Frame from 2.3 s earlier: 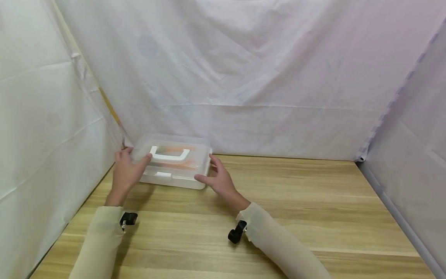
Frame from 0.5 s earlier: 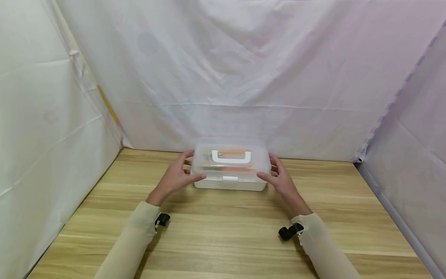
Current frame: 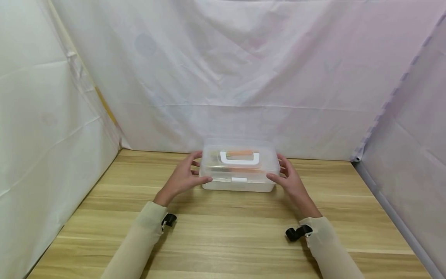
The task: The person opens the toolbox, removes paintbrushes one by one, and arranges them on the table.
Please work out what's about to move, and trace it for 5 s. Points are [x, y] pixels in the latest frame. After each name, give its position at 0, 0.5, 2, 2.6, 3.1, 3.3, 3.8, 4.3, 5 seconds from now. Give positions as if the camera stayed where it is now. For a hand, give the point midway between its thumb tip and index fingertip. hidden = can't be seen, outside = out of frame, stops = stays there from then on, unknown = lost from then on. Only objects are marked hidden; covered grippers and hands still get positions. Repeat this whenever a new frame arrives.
right hand: [274, 164] [279, 165] [279, 164] [272, 168] [250, 191] [249, 191] [248, 187] stops

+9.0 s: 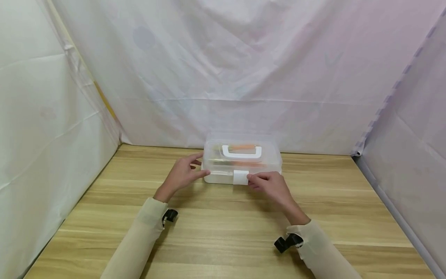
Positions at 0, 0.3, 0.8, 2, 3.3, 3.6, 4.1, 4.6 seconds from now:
left hand: [207, 162] [207, 162] [208, 162] [207, 162] [209, 165] [209, 165] [207, 168] [206, 172]
right hand: [249, 179] [249, 178] [248, 186] [267, 172] [271, 165] [272, 165] [274, 167] [275, 172]

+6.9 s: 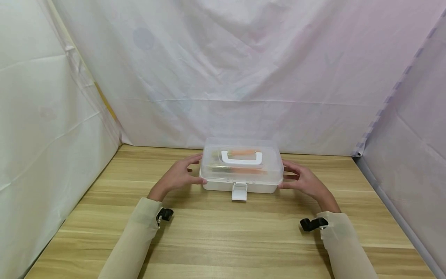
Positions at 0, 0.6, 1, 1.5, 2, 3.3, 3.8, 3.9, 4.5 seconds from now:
right hand: [279, 172] [282, 170] [282, 170] [284, 165] [283, 163] [283, 162] [285, 161] stops

